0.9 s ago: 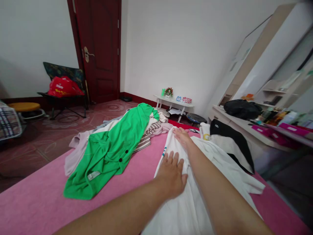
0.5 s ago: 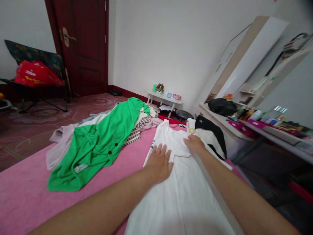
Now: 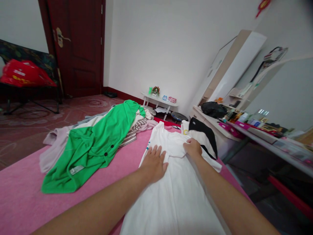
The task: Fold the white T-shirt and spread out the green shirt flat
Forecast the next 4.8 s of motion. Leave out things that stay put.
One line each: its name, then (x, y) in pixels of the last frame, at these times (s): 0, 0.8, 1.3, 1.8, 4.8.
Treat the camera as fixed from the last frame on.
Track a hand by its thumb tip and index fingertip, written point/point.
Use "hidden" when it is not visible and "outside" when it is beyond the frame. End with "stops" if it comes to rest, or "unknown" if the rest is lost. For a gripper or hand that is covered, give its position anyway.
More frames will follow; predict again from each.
white T-shirt with blue lettering: (174, 183) (173, 185) (180, 188) (178, 194) (165, 172)
right hand: (186, 144)/(186, 143) (166, 148)/(167, 141) (209, 163)/(213, 165) (202, 141)/(200, 137) unknown

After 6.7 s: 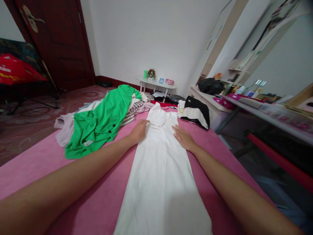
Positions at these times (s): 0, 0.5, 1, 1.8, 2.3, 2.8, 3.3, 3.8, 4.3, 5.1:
white T-shirt with blue lettering: (162, 163) (162, 169) (164, 167) (163, 143) (162, 144) (163, 142) (164, 138) (163, 141) (160, 141) (160, 138)
left hand: (144, 129)/(151, 122) (131, 188)/(144, 191) (141, 227)/(130, 225) (153, 121)/(156, 117) (160, 126)/(157, 118) unknown
right hand: (174, 133)/(173, 127) (187, 197)/(175, 182) (210, 228)/(188, 208) (177, 127)/(178, 121) (174, 125)/(179, 120) unknown

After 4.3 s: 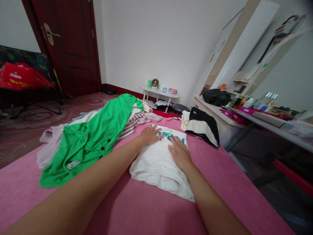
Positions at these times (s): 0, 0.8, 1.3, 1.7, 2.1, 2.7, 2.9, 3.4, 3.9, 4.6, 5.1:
white T-shirt with blue lettering: (161, 160) (161, 158) (162, 158) (162, 160) (162, 160) (162, 158) (161, 158) (168, 160) (170, 150) (202, 121) (201, 124)
left hand: (166, 137)/(162, 130) (146, 152)/(147, 153) (141, 177)/(141, 167) (140, 174)/(140, 170) (140, 177)/(140, 174) (141, 170)/(131, 175) (139, 159)/(132, 162) (151, 167)/(148, 164) (190, 208)/(195, 194) (168, 166)/(172, 168) (168, 167)/(172, 169)
right hand: (170, 146)/(171, 138) (170, 152)/(172, 143) (171, 152)/(171, 143) unknown

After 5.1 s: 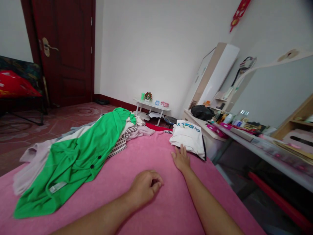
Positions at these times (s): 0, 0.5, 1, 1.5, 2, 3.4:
green buttoned shirt: (81, 155) (81, 155) (81, 155) (87, 149) (92, 159) (150, 190)
left hand: (158, 184)/(162, 186) (156, 194)/(162, 195) (115, 159)/(121, 151) (82, 144)/(78, 139) (128, 135)/(126, 133) (154, 174)/(152, 161)
right hand: (172, 152)/(176, 146) (169, 166)/(174, 160) (173, 167)/(172, 162) (173, 167)/(172, 163) (173, 167)/(172, 163) (170, 156)/(168, 157)

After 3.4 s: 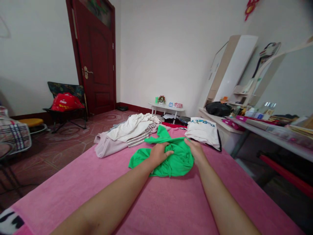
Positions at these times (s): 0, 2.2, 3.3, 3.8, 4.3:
green buttoned shirt: (171, 158) hidden (154, 136) (167, 136) (193, 160)
left hand: (173, 152)/(171, 145) (161, 131)/(159, 124) (137, 115)/(140, 119) (142, 112)/(137, 114) (142, 102)/(139, 99)

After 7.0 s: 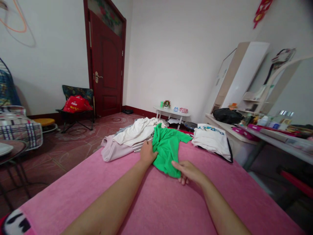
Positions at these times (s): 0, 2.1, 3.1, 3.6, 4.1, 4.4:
green buttoned shirt: (167, 149) (171, 194) (173, 199) (172, 197) (171, 197) (173, 202)
left hand: (157, 153)/(153, 144) (165, 134)/(166, 133) (166, 141)/(165, 141) (143, 135)/(142, 133) (134, 123)/(134, 121) (157, 156)/(157, 147)
right hand: (173, 163)/(176, 172) (194, 162)/(201, 157) (207, 156)/(210, 157) (208, 159)/(216, 159) (210, 159)/(212, 160) (207, 157)/(211, 156)

